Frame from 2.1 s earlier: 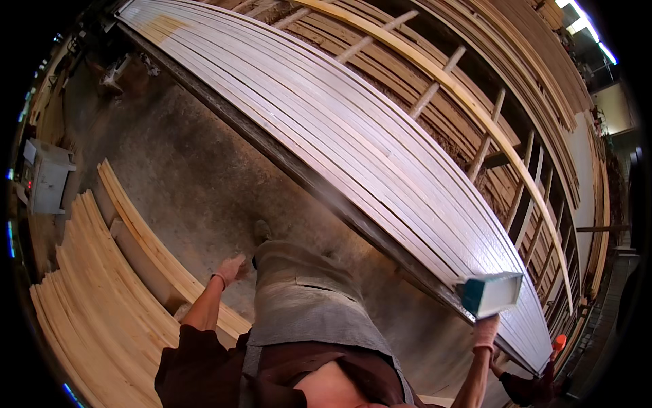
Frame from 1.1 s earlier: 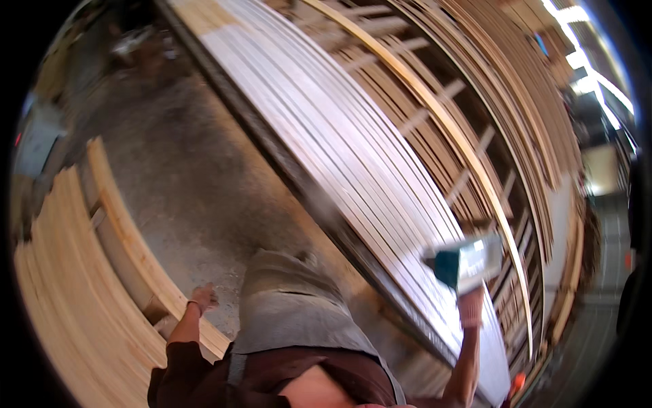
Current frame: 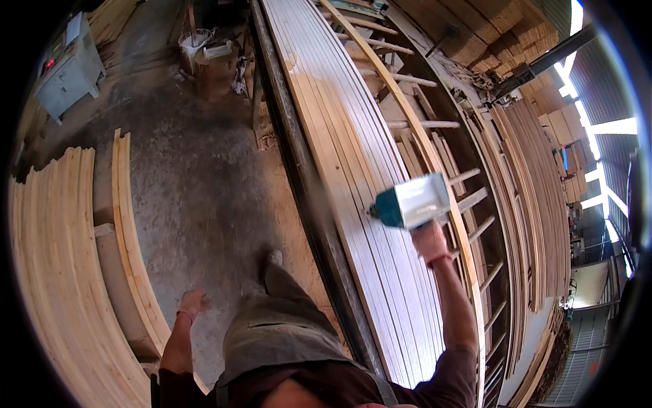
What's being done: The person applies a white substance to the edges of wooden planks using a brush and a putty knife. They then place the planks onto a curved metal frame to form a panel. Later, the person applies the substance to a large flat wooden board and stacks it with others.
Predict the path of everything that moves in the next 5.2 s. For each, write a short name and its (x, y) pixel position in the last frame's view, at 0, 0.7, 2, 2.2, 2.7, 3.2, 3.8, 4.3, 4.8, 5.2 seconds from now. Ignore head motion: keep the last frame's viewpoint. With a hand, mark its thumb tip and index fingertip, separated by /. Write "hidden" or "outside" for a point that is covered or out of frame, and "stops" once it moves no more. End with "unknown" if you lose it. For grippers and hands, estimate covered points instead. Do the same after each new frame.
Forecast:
teal glue applicator box: (413, 202) (344, 72) (307, 47) (292, 14) (301, 19) (236, 26) (221, 55) (218, 53) (220, 41) (220, 41)
left hand: (203, 287)/(207, 292) (180, 249)/(181, 262) (189, 126)/(192, 138) (174, 125)/(177, 135) (161, 144)/(162, 156) (167, 100)/(167, 109) (196, 54)/(197, 56) (209, 51)/(208, 51) (198, 28)/(197, 32) (229, 58)/(230, 62)
right hand: (406, 222)/(411, 217) (340, 95)/(344, 98) (309, 63)/(314, 68) (288, 24)/(295, 29) (301, 33)/(304, 39) (238, 36)/(241, 37) (221, 68)/(227, 68) (216, 67)/(221, 67) (208, 35)/(220, 36) (234, 60)/(247, 60)

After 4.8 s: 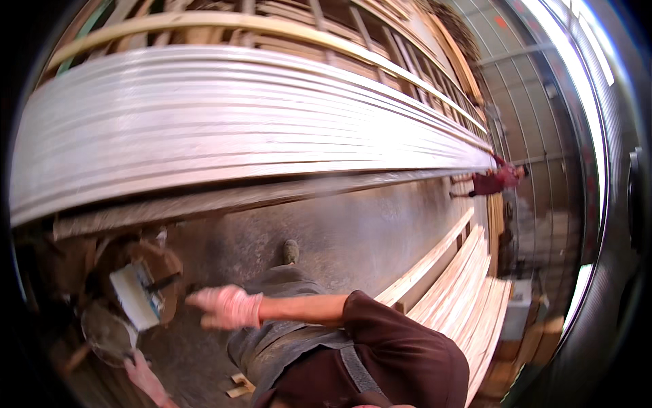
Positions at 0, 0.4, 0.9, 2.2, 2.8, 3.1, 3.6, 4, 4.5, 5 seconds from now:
putty knife with black handle: hidden (334, 217) (410, 218) (465, 229) (478, 190) (479, 176) (474, 169) (474, 171) (473, 170) (469, 170)
left hand: (137, 352)/(136, 349) (356, 246)/(345, 244) (338, 230)/(332, 239) (449, 187)/(446, 190) (452, 185)/(450, 188) (467, 174)/(463, 177) (466, 165)/(465, 168) (463, 165)/(462, 166) (463, 167)/(460, 169) (459, 170)/(456, 169)
right hand: (207, 323)/(190, 297) (352, 239)/(348, 220) (412, 226)/(406, 221) (467, 234)/(464, 234) (480, 194)/(477, 194) (480, 179)/(478, 179) (475, 172)/(473, 172) (476, 174)/(473, 175) (474, 172)/(472, 173) (471, 172)/(468, 172)

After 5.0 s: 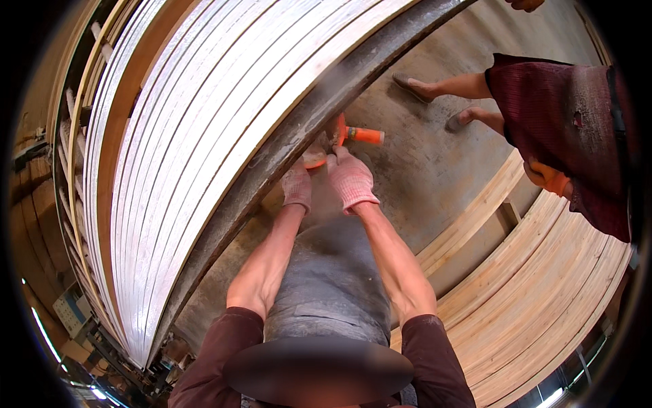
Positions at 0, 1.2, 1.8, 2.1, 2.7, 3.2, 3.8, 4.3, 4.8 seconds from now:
putty knife with black handle: (328, 146) (295, 264) (136, 335) (126, 339) (139, 339) (136, 341) (141, 335) (136, 335) (133, 342)
left hand: (302, 158)/(297, 157) (244, 287)/(251, 282) (151, 373)/(148, 362) (132, 369)/(132, 361) (124, 321)/(125, 317) (124, 320)/(132, 321) (124, 321)/(131, 315) (123, 325)/(131, 320) (122, 327)/(127, 319)
right hand: (334, 157)/(339, 150) (324, 294)/(314, 265) (138, 351)/(141, 332) (126, 349)/(130, 335) (144, 351)/(144, 341) (144, 353)/(141, 345) (155, 347)/(146, 340) (143, 344)/(137, 338) (142, 353)/(134, 348)

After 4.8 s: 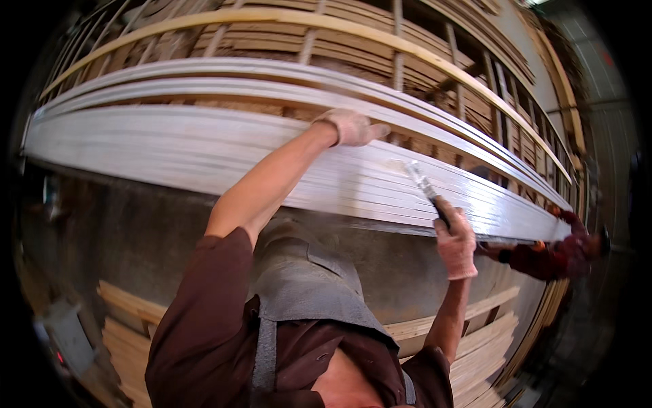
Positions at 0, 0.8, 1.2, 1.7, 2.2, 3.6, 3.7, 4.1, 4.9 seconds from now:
putty knife with black handle: (426, 189) (423, 186) (356, 166) (83, 197) (49, 210) hidden hidden hidden hidden
long bare wooden plank: (326, 22) (326, 22) (326, 22) (326, 22) (326, 22) (326, 22) (326, 22) (91, 61) (119, 35)
left hand: (382, 128)/(360, 131) (164, 213)/(167, 204) (151, 235)/(154, 228) (104, 245)/(109, 241) (52, 214)/(58, 209) (56, 200)/(58, 202) (50, 195)/(53, 196) (43, 206)/(43, 208) (56, 192)/(57, 196)
right hand: (439, 222)/(440, 200) (434, 201)/(438, 195) (379, 184)/(382, 177) (80, 188)/(93, 189) (50, 208)/(53, 204) (38, 192)/(44, 189) (31, 186)/(37, 184) (61, 83)/(64, 69) (79, 53)/(83, 46)

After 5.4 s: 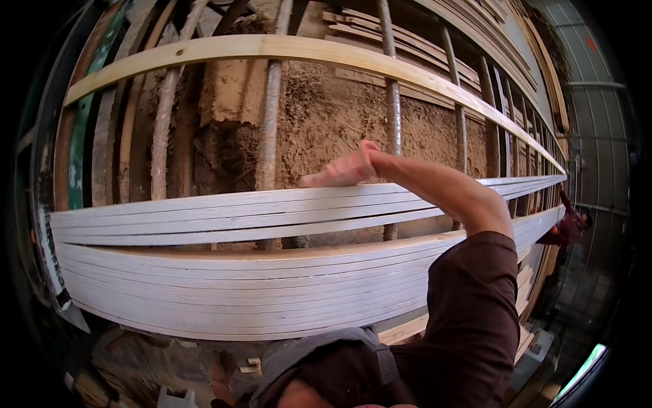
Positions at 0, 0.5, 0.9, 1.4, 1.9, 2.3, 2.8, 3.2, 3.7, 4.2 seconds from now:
bunch of glue-edged wooden planks: (331, 202) (305, 149) (328, 104) (328, 104) (332, 108) (335, 61) (337, 79) (280, 100) (274, 32) (347, 17)
single glue-edged wooden plank: (331, 226) (331, 226) (321, 196) (321, 185) (326, 131) (336, 70) (337, 83) (278, 106) (273, 50) (341, 32)
bunch of glue-edged wooden planks: (326, 275) (326, 275) (326, 275) (326, 275) (326, 275) (326, 275) (326, 275) (326, 275) (326, 275) (275, 274)
left hand: (215, 353)/(223, 355) (234, 366)/(236, 367) (124, 340)/(135, 335) (199, 251)/(189, 227) (207, 163)/(205, 164) (226, 99)/(219, 101) (198, 181)/(189, 171) (186, 228)/(193, 220) (163, 275)/(157, 262) (203, 298)/(160, 249)
right hand: (314, 178)/(312, 179) (314, 121)/(326, 125) (374, 222)/(368, 207) (348, 177)/(352, 153) (351, 143)/(339, 149) (355, 64)/(345, 63) (361, 90)/(350, 93) (358, 120)/(360, 131) (363, 73)/(359, 81) (331, 234)/(337, 240)

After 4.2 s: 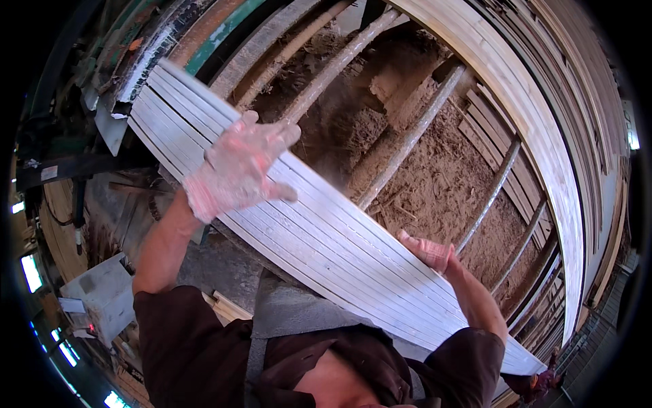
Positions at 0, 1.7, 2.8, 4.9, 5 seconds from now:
bunch of glue-edged wooden planks: (341, 230) (480, 134) (476, 114) (420, 175) (415, 179)
left hand: (287, 194)/(294, 130) (396, 104)/(414, 55) (355, 127)/(365, 79) (324, 204)/(332, 185) (334, 188)/(339, 176)
right hand: (399, 234)/(393, 246) (473, 165)/(466, 151) (495, 152)/(491, 145) (408, 265)/(420, 260) (417, 252)/(427, 250)

